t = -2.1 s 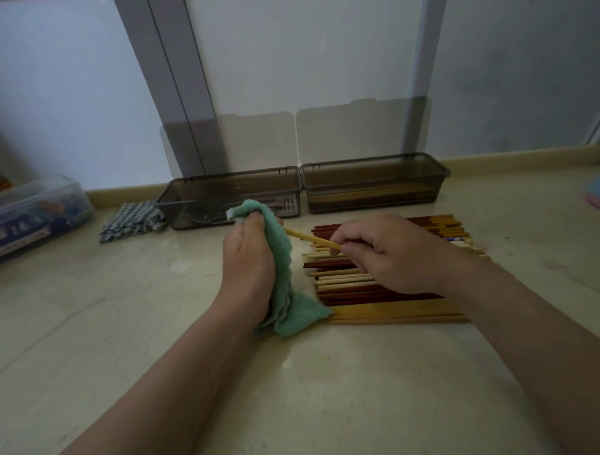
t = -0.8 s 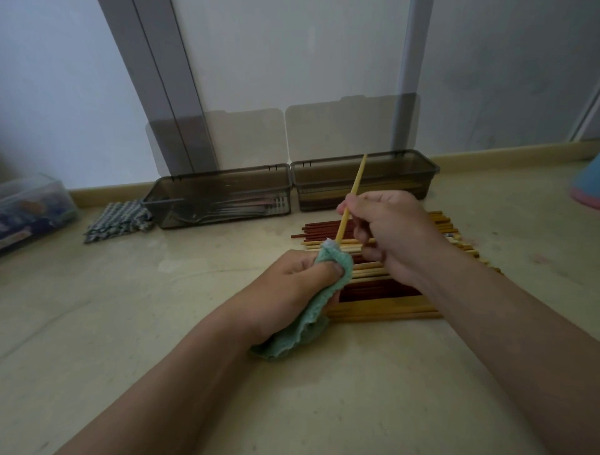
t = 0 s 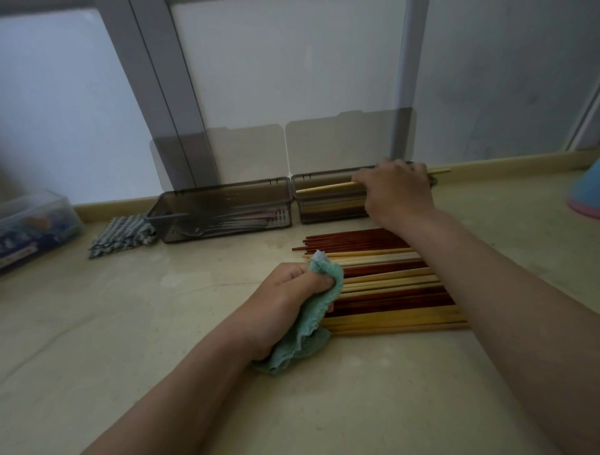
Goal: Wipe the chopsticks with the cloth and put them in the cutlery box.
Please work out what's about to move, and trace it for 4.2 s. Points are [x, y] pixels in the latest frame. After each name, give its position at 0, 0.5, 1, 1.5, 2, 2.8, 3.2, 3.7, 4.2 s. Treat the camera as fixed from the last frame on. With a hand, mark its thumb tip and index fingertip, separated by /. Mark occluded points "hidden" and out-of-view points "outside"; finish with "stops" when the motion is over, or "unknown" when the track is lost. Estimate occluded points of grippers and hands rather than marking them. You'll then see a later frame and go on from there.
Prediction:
green and grey cloth: [313, 315] [308, 314] [304, 306] [283, 290] [290, 291] [301, 299] [302, 305] [318, 328] [288, 299]
dark red chopstick: hidden hidden hidden [360, 239] [316, 252] [273, 244] [253, 233] [332, 255] [377, 204]
left hand: [333, 279]/[334, 306] [332, 277]/[330, 303] [318, 254]/[332, 282] [271, 238]/[294, 255] [275, 229]/[295, 248] [286, 237]/[305, 264] [293, 241]/[306, 270] [349, 297]/[337, 322] [281, 250]/[300, 268]
right hand: [373, 185]/[354, 177] [364, 198]/[346, 189] [348, 273]/[344, 265] [350, 238]/[349, 244] [318, 254]/[317, 261] [305, 264]/[306, 280] [300, 275]/[307, 293] [331, 211]/[321, 228] [379, 205]/[360, 198]

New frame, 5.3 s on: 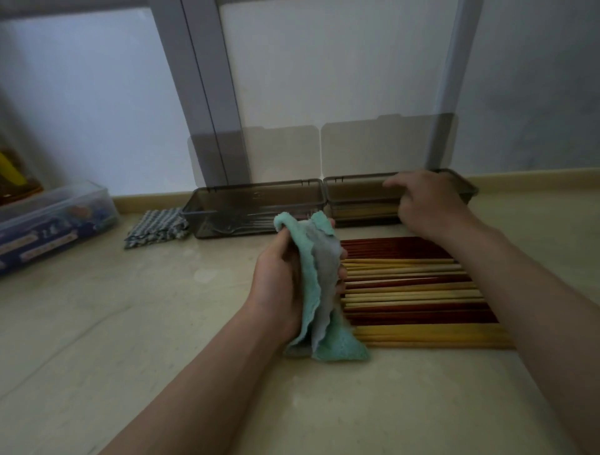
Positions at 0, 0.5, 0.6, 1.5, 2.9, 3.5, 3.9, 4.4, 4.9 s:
green and grey cloth: [319, 286] [337, 280] [349, 282] [341, 261] hidden [307, 250] [266, 240] [304, 244] [359, 283]
pale bamboo chopstick: hidden hidden hidden hidden hidden [356, 261] [342, 255] [296, 236] [351, 299]
left hand: [300, 224]/[341, 235] [337, 250]/[376, 278] [349, 258]/[385, 294] [316, 240]/[353, 231] unknown
right hand: [403, 194]/[382, 178] [350, 201]/[352, 201] [360, 188]/[364, 188] [377, 212]/[369, 206] [394, 292]/[391, 291] [358, 255]/[354, 266] [349, 261]/[352, 278] [321, 263]/[312, 274] [371, 212]/[355, 234]

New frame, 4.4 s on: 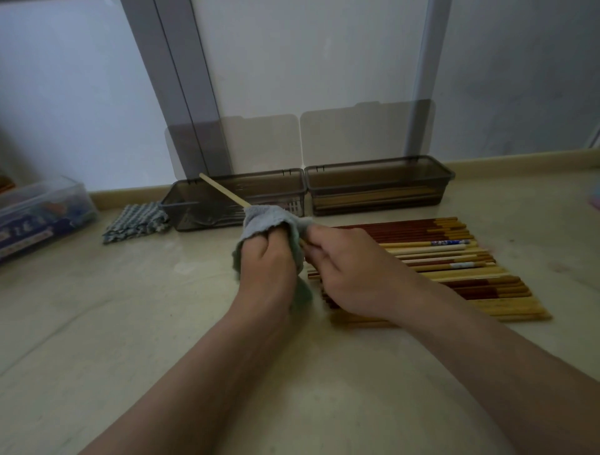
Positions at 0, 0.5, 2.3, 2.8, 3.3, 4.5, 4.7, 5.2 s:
green and grey cloth: [281, 230] [333, 265] [294, 253] [288, 252] [285, 249] [293, 238] [292, 235] [267, 229]
pale bamboo chopstick: [272, 221] [328, 282] [384, 174] hidden hidden hidden hidden hidden
pale bamboo chopstick: hidden hidden hidden hidden hidden [316, 248] [316, 248] [292, 238]
left hand: [279, 219]/[294, 218] [343, 252]/[352, 258] [275, 228]/[288, 241] [270, 225]/[286, 238] [274, 241]/[270, 242] [279, 226]/[295, 233] [282, 225]/[296, 234] [255, 210]/[273, 221]
right hand: [297, 248]/[290, 259] [346, 196]/[331, 218] [380, 175]/[365, 174] [382, 209]/[366, 212] [370, 269]/[368, 265] [318, 248]/[317, 254] [316, 249]/[316, 256] [320, 240]/[318, 256]

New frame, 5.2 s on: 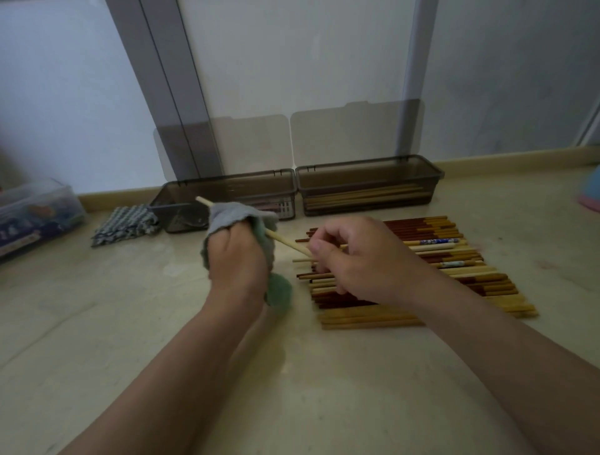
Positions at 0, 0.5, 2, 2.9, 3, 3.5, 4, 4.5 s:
green and grey cloth: [255, 230] [299, 251] [309, 260] [290, 257] [289, 255] [278, 238] [279, 239] [258, 235]
pale bamboo chopstick: [279, 238] [299, 248] [378, 172] hidden hidden hidden hidden hidden
red chopstick with yellow end: hidden hidden hidden hidden hidden [363, 229] [319, 239] [300, 255]
left hand: [242, 211]/[261, 222] [304, 244]/[306, 262] [305, 231]/[315, 258] [273, 234]/[281, 254] [275, 232]/[284, 250] [256, 222]/[275, 228] [260, 227]/[275, 225] [244, 224]/[256, 229]
right hand: [307, 241]/[306, 257] [325, 216]/[322, 244] [374, 176]/[356, 172] [361, 273]/[355, 264] [359, 279]/[355, 268] [355, 225]/[349, 232] [322, 240]/[316, 249] [307, 260]/[302, 280]

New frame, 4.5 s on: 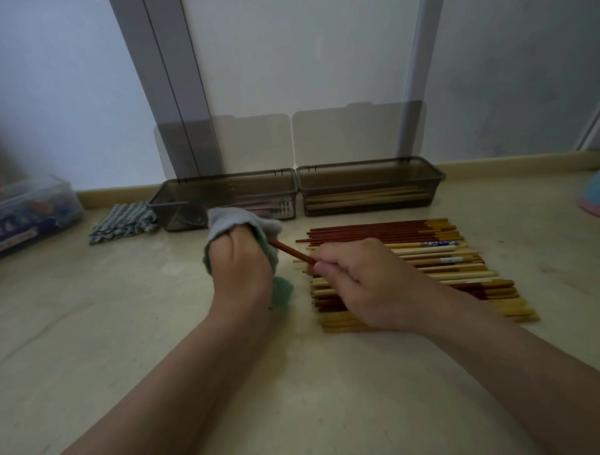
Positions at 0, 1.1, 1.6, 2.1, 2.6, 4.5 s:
green and grey cloth: [259, 235] [334, 277] [299, 259] [299, 261] [299, 262] [281, 245]
red chopstick with yellow end: [302, 256] [352, 235] [391, 181] [379, 180] hidden hidden
left hand: [246, 223]/[257, 229] [333, 269]/[341, 286] [288, 226]/[297, 240] [293, 221]/[306, 243] [290, 219]/[308, 244] [271, 229]/[289, 240]
right hand: [308, 261]/[303, 281] [364, 199]/[349, 214] [387, 182]/[370, 172] [374, 186]/[360, 185] [365, 213]/[354, 208] [320, 252]/[317, 263]

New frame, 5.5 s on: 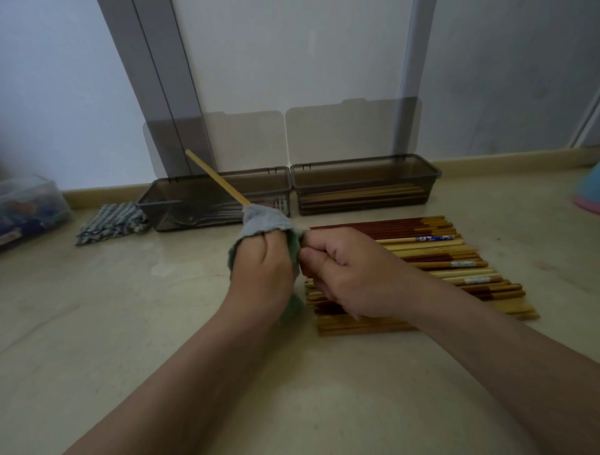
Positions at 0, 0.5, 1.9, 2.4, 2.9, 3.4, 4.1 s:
green and grey cloth: [279, 235] [329, 267] [301, 263] [301, 262] [299, 262] [285, 258] [281, 249]
yellow wooden chopstick: [260, 214] [323, 278] [368, 175] [364, 177] hidden hidden hidden
left hand: [276, 224]/[288, 243] [335, 239]/[343, 269] [296, 231]/[301, 251] [296, 234]/[300, 256] [294, 229]/[300, 253] [273, 217]/[285, 239] [264, 221]/[280, 228]
right hand: [301, 251]/[305, 275] [323, 208]/[311, 232] [378, 178]/[362, 172] [377, 186]/[357, 179] [380, 197]/[364, 177] [354, 266]/[354, 263] [329, 241]/[323, 253]

